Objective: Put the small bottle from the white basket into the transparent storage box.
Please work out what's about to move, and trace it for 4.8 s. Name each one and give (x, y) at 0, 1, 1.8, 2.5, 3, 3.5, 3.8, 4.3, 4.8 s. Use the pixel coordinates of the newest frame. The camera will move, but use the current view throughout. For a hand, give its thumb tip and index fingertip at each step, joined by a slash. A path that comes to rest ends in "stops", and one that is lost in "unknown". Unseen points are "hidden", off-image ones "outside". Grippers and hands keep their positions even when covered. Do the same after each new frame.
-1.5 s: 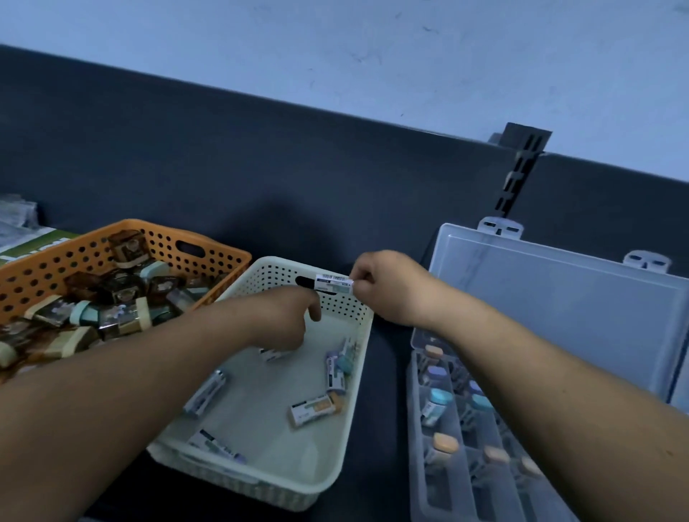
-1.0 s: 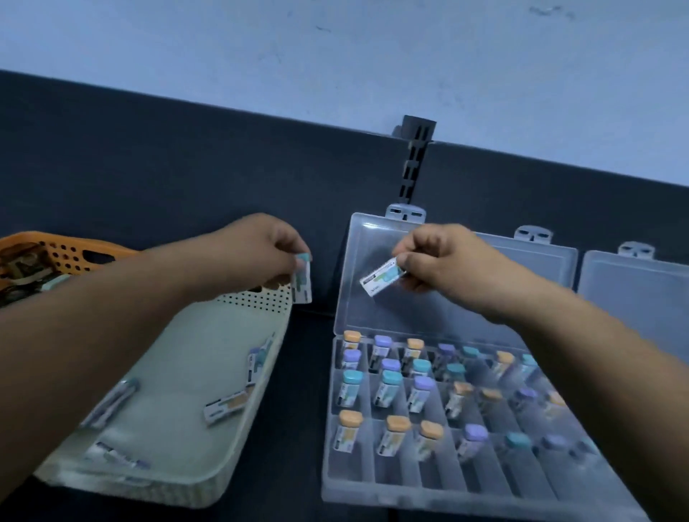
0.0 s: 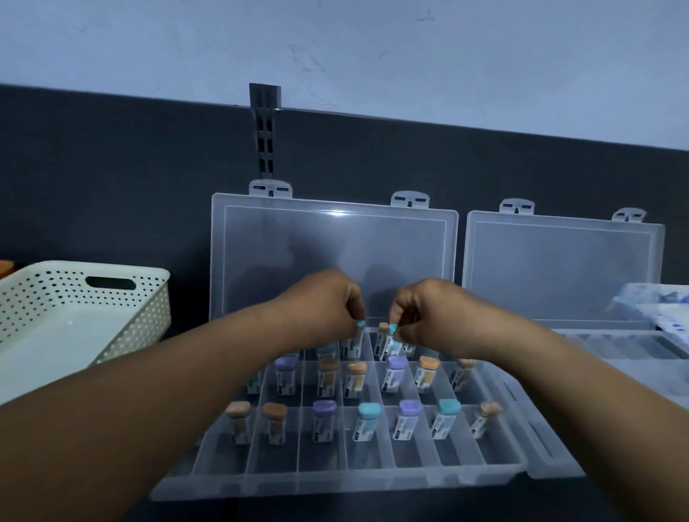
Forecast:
small bottle with purple cap: outside outside outside hidden hidden (92, 278) (197, 270) (376, 284) (427, 315)
small bottle with teal cap: outside outside outside outside outside (121, 242) (254, 244) (439, 305) (470, 320)
left hand: (356, 326)/(366, 321) (349, 340)/(358, 326) outside outside outside (81, 300)/(75, 275) (214, 265)/(176, 265) (376, 271)/(389, 265) (428, 305)/(430, 300)
right hand: (395, 334)/(392, 332) (394, 332)/(390, 329) (40, 347)/(16, 286) outside outside (136, 258)/(140, 281) (267, 250)/(275, 256) (436, 291)/(447, 291) (477, 307)/(475, 307)

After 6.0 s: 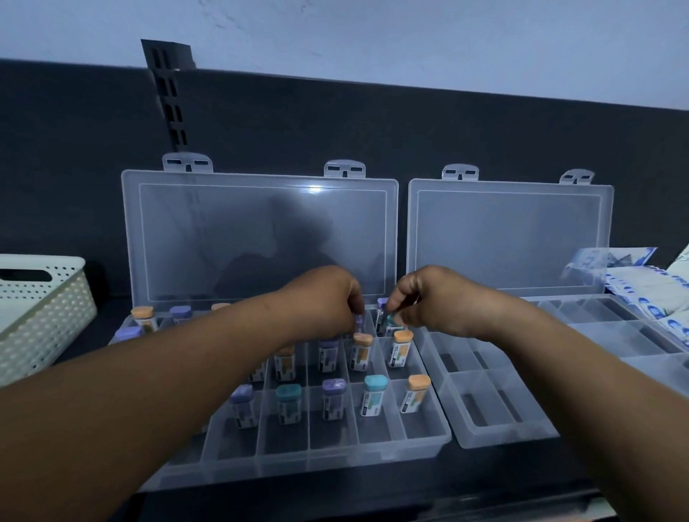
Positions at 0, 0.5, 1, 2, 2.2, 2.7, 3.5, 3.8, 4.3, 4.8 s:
small bottle with orange cap: outside outside outside outside outside outside (23, 279) (117, 310) (257, 288) (382, 299)
small bottle with purple cap: outside outside outside outside outside outside outside (3, 324) (155, 301) (279, 291)
left hand: (353, 323)/(365, 314) (345, 302)/(350, 285) (31, 285)/(38, 222) outside outside outside outside (18, 301)/(28, 281) (169, 275)/(166, 273) (287, 273)/(291, 269)
right hand: (394, 318)/(384, 315) (376, 290)/(377, 292) (125, 299)/(119, 234) outside outside outside (66, 298)/(34, 286) (141, 301)/(123, 287) (281, 271)/(265, 263) (402, 281)/(392, 279)

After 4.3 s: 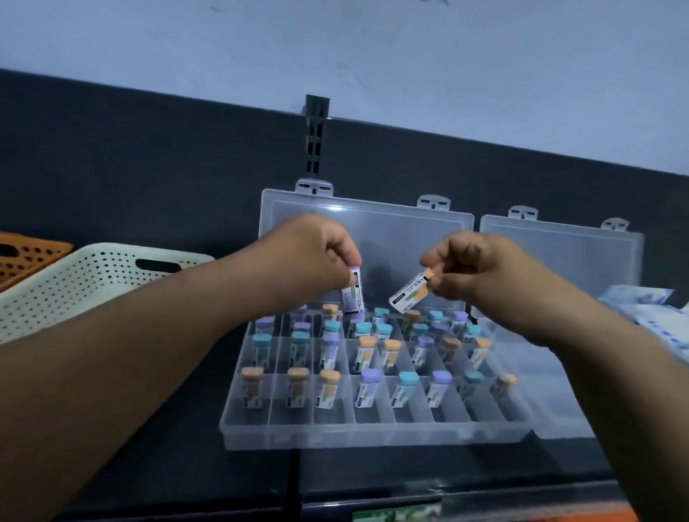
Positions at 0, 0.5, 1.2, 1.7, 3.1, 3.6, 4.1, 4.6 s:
small bottle with orange cap: (412, 291) (496, 307) (510, 357) (497, 362) hidden hidden hidden hidden
small bottle with purple cap: (352, 293) (427, 294) (458, 344) (471, 358) hidden hidden hidden hidden
small bottle with purple cap: (153, 342) (153, 342) (153, 342) (153, 342) (153, 342) (153, 342) (137, 312) (121, 281)
left hand: (355, 275)/(361, 272) (428, 281)/(436, 278) (460, 334)/(468, 333) (464, 350)/(475, 351) (293, 279)/(288, 209) (84, 305)/(82, 253) (91, 327)/(101, 292) (96, 332)/(117, 282)
right hand: (429, 279)/(423, 272) (510, 295)/(507, 292) (512, 350)/(506, 345) (500, 359)/(492, 357) (333, 299)/(325, 228) (130, 300)/(131, 255) (160, 355)/(168, 336) (135, 309)/(126, 262)

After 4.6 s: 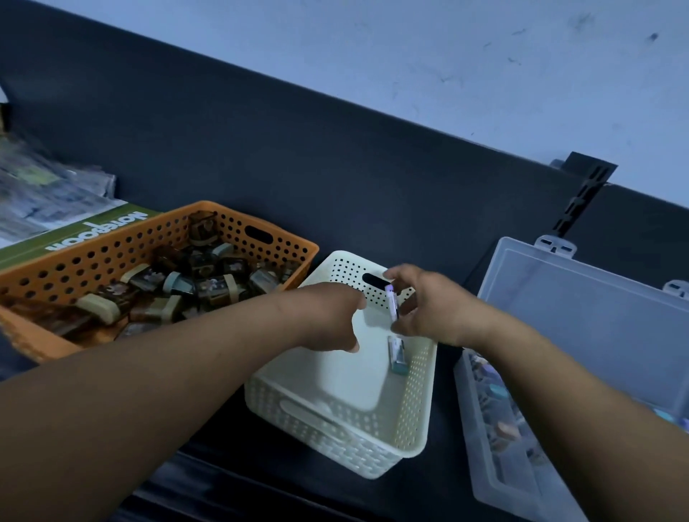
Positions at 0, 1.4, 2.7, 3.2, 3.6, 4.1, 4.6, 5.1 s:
small bottle with purple cap: (392, 302) outside outside outside outside outside hidden hidden
small bottle with teal cap: (397, 354) (586, 338) (677, 466) (649, 466) (654, 468) (657, 470) hidden hidden
left hand: (363, 342)/(367, 295) (593, 313)/(615, 325) (680, 444)/outside (646, 455)/(655, 450) (646, 456)/(657, 449) (653, 441)/(660, 432) (547, 352)/(545, 309) (354, 292)/(353, 253)
right hand: (389, 328)/(378, 280) (681, 355)/(681, 333) outside outside/(686, 480) outside/(688, 476) outside (597, 408)/(577, 334) (407, 361)/(395, 295)

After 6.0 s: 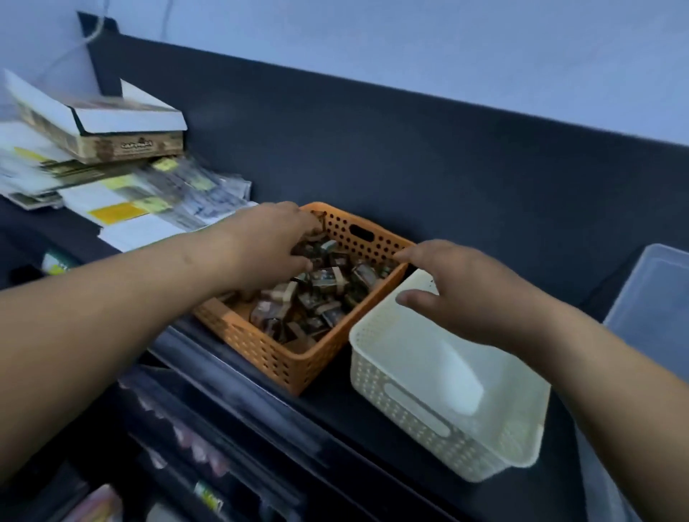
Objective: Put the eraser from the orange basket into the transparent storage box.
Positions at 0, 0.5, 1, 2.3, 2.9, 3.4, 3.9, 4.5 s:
left hand: (312, 263)/(324, 229) (287, 274)/(310, 263) (329, 295)/(337, 283) unknown
right hand: (392, 289)/(385, 243) (333, 281)/(329, 253) (358, 273)/(354, 265) unknown

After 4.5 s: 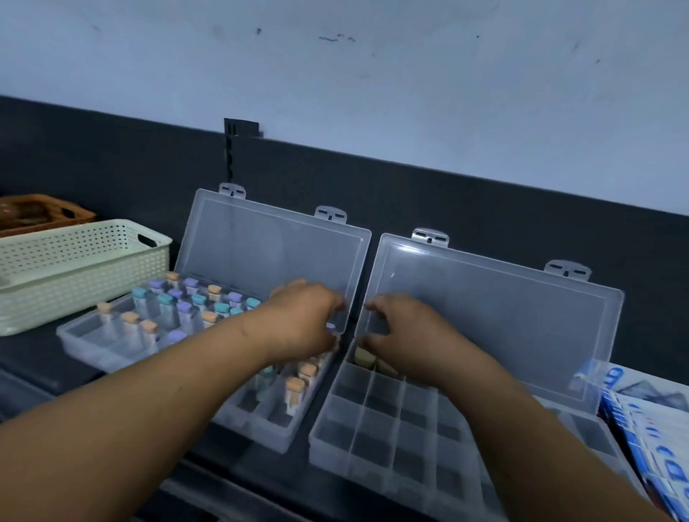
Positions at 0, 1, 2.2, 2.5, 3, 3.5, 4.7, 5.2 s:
green eraser with green cap: hidden hidden hidden hidden outside outside (349, 315) (415, 336)
brown eraser with tan cap: hidden hidden hidden hidden outside outside (403, 398) (468, 365)
left hand: (339, 335)/(351, 302) outside outside outside outside outside (346, 331)/(364, 297) (415, 356)/(433, 319)
right hand: (353, 337)/(359, 307) outside outside outside outside outside (386, 410)/(432, 377) (458, 376)/(479, 334)

